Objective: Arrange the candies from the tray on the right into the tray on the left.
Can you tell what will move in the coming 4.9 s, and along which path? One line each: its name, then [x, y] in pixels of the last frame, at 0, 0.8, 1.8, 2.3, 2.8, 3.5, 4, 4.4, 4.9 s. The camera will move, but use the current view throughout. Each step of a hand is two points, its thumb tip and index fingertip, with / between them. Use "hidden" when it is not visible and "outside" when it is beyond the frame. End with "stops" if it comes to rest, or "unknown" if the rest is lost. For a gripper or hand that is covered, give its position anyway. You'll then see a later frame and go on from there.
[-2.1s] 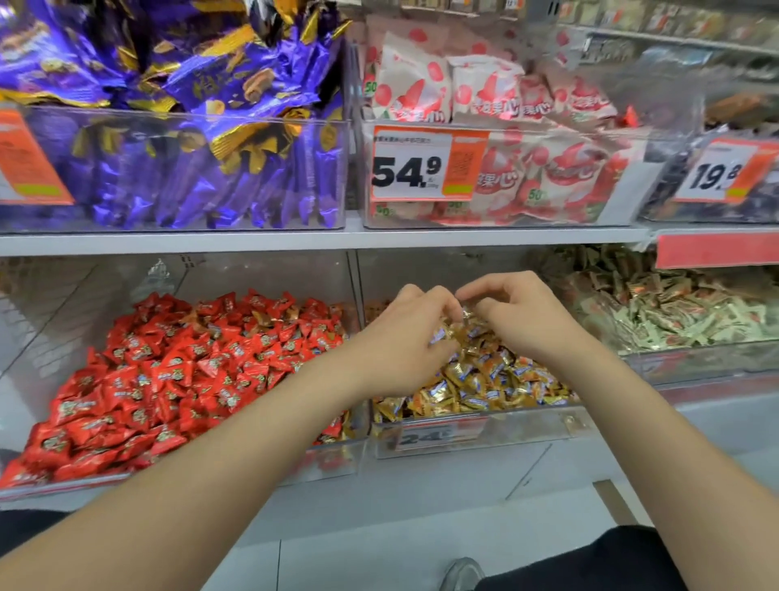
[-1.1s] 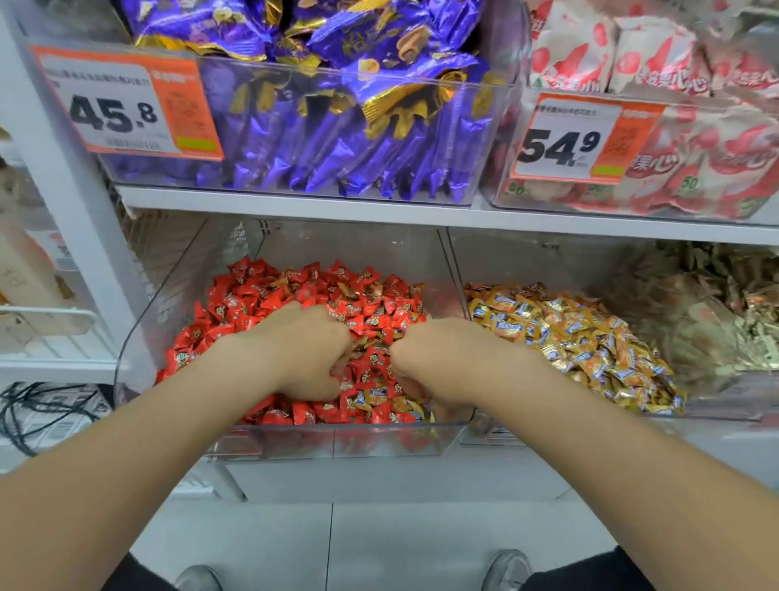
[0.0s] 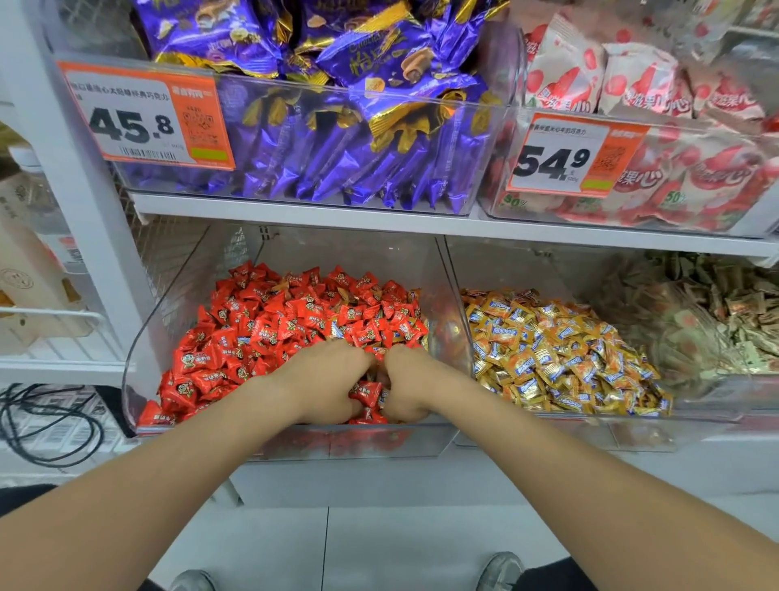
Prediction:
handful of gold-wrapped candies: hidden [335, 328] [327, 341] [323, 347] [325, 337] [328, 326] hidden hidden hidden
handful of gold-wrapped candies: hidden [358, 356] [377, 353] [353, 365] [383, 330] [359, 318] [345, 311] [339, 315] [367, 306]
left hand: [358, 401]/[367, 380] [342, 352]/[346, 319] [347, 348]/[334, 370] [339, 369]/[320, 366] [316, 296]/[302, 320] [338, 335]/[326, 317] [308, 280]/[302, 292] [320, 301]/[325, 309] [334, 308]/[321, 312]
right hand: [407, 403]/[400, 392] [348, 339]/[332, 333] [349, 362]/[364, 370] [339, 372]/[357, 371] [385, 303]/[386, 326] [358, 287]/[341, 276] [337, 325]/[339, 294] [328, 328]/[335, 308] [359, 280]/[370, 300]

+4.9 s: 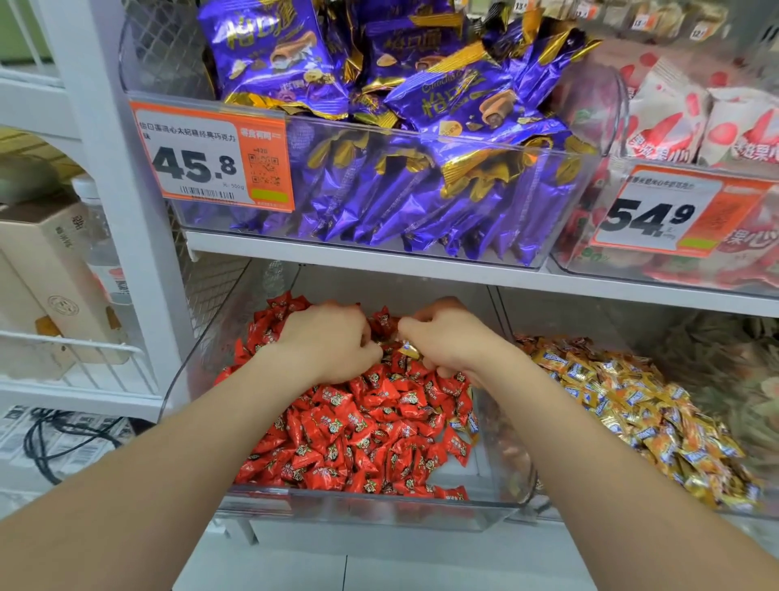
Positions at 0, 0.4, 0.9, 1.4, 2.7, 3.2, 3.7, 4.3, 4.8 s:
handful of gold-wrapped candies: hidden [374, 360] [364, 335] [366, 349] hidden hidden hidden hidden hidden
left hand: [375, 349]/[360, 353] [377, 373]/[369, 347] [375, 341]/[347, 352] [383, 319]/[378, 334] [600, 425]/[576, 363] [487, 369]/[476, 366] [443, 413]/[430, 385] [398, 389]/[411, 392] [382, 440]/[393, 368]
right hand: [404, 322]/[414, 344] [414, 338]/[419, 350] [388, 385]/[400, 359] [412, 326]/[427, 354] [622, 386]/[612, 356] [554, 377]/[525, 377] [531, 346]/[518, 345] [478, 400]/[458, 388] [455, 472]/[433, 391]

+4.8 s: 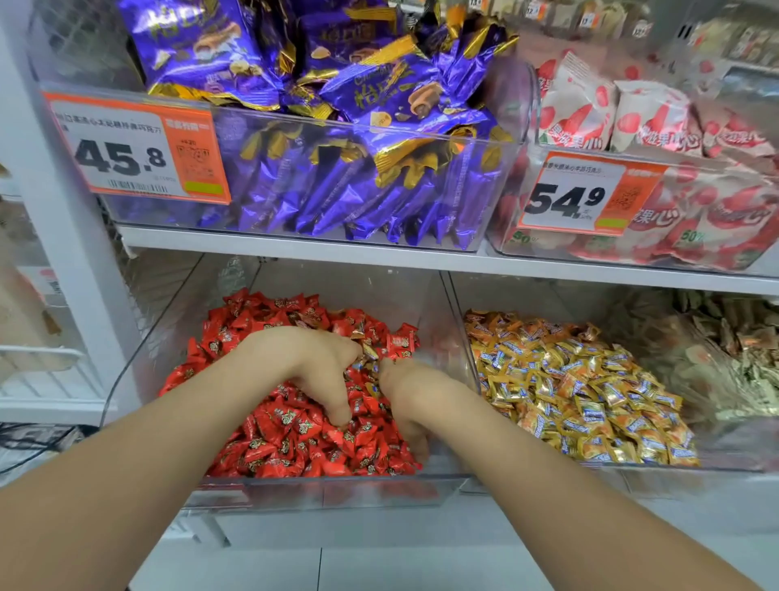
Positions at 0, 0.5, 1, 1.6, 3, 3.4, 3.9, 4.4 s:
handful of gold-wrapped candies: hidden [350, 337] [324, 360] [325, 341] hidden hidden [328, 324] [326, 349]
handful of gold-wrapped candies: hidden [369, 362] [369, 362] [360, 345] hidden hidden hidden [364, 408]
left hand: [341, 427]/[353, 358] [323, 404]/[353, 338] [335, 383]/[346, 355] [300, 327]/[325, 336] [332, 353]/[330, 337] [320, 350]/[325, 347] [316, 301]/[290, 323] [333, 342]/[330, 335]
right hand: [415, 453]/[393, 378] [352, 410]/[351, 355] [362, 393]/[352, 361] [357, 346]/[347, 331] [350, 373]/[374, 385] [345, 383]/[368, 396] [374, 345]/[375, 366] [362, 382]/[378, 393]

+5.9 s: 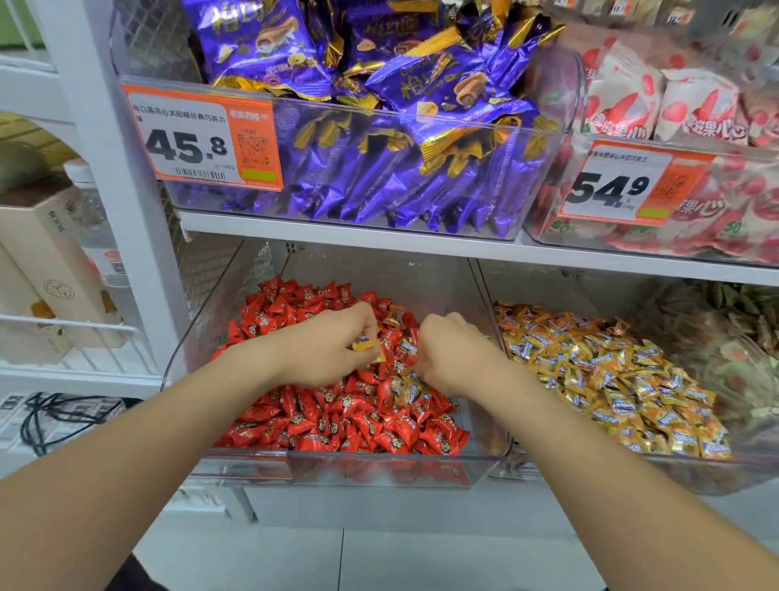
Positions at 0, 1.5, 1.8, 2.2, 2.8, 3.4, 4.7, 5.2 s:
handful of gold-wrapped candies: [366, 349] [389, 362] [516, 381] hidden hidden hidden hidden hidden
handful of gold-wrapped candies: hidden [501, 337] [570, 347] [610, 336] hidden hidden hidden hidden
left hand: [381, 347]/[375, 345] [433, 345]/[427, 356] [545, 360]/[557, 360] [589, 338]/[598, 319] [466, 397]/[449, 382] [430, 344]/[411, 350] [381, 388]/[369, 369] [389, 394]/[382, 385]
right hand: [423, 364]/[434, 358] [492, 313]/[515, 335] [556, 362]/[550, 339] [605, 344]/[586, 315] [468, 336]/[454, 325] [480, 347]/[456, 342] [430, 390]/[425, 380] [426, 350]/[421, 345]

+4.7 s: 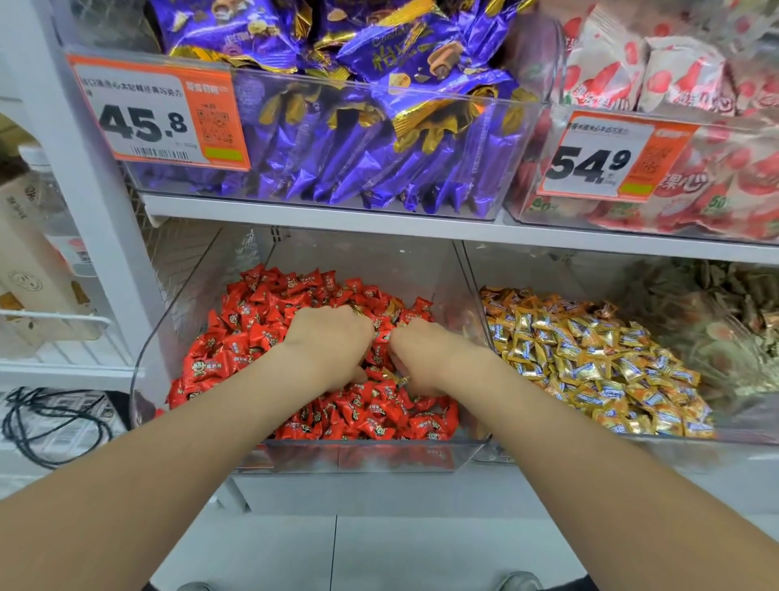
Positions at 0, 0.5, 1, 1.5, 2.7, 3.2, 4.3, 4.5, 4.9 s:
handful of gold-wrapped candies: hidden hidden [351, 352] hidden [366, 363] [339, 313] [328, 317] [329, 317] [316, 336]
handful of gold-wrapped candies: hidden [398, 330] hidden hidden hidden hidden [382, 359] [379, 358] [374, 341]
left hand: [366, 375]/[354, 356] [375, 381]/[368, 372] [358, 313]/[326, 339] [346, 325]/[358, 333] [371, 371]/[374, 353] [343, 303]/[329, 319] [331, 304]/[340, 318] [330, 296]/[333, 319] [335, 291]/[325, 314]
right hand: [417, 376]/[410, 366] [412, 336]/[407, 331] [382, 309]/[403, 343] [425, 359]/[412, 348] [394, 404]/[404, 392] [366, 339]/[356, 315] [348, 381]/[370, 377] [356, 377]/[372, 383] [371, 324]/[379, 356]

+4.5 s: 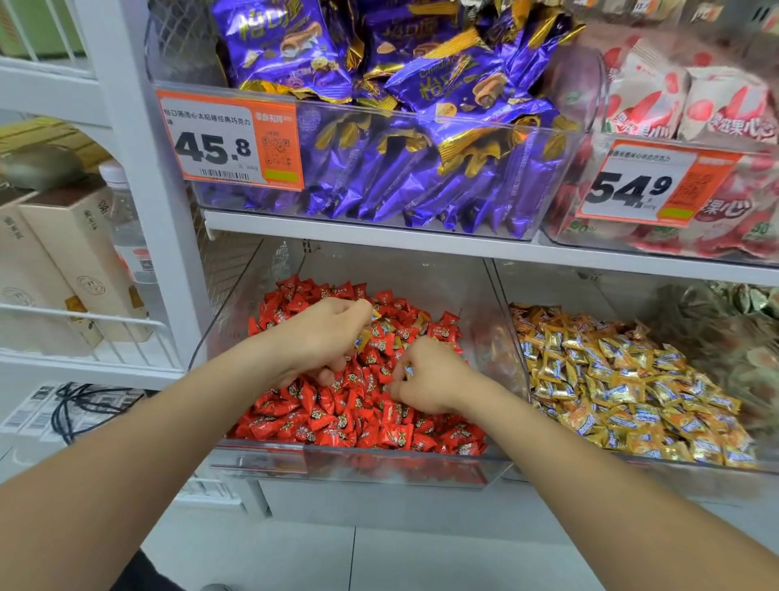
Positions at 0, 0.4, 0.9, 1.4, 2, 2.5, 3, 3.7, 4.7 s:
handful of gold-wrapped candies: [364, 329] [350, 347] [335, 323] [350, 327] [365, 331] [342, 304] [351, 316] [332, 318] hidden
handful of gold-wrapped candies: [408, 370] [405, 354] hidden hidden hidden [398, 314] [397, 322] [395, 336] [406, 350]
left hand: [366, 308]/[367, 331] [369, 303]/[360, 326] [377, 276]/[366, 299] [383, 327]/[388, 318] [364, 342]/[359, 325] [351, 302]/[347, 306] [355, 300]/[346, 312] [349, 309]/[326, 323] [361, 327]/[347, 335]
right hand: [385, 389]/[401, 395] [402, 337]/[409, 368] [394, 358]/[381, 371] [397, 339]/[404, 331] [386, 353]/[381, 341] [394, 324]/[383, 326] [371, 351]/[383, 346] [398, 317]/[412, 349] [408, 345]/[419, 347]

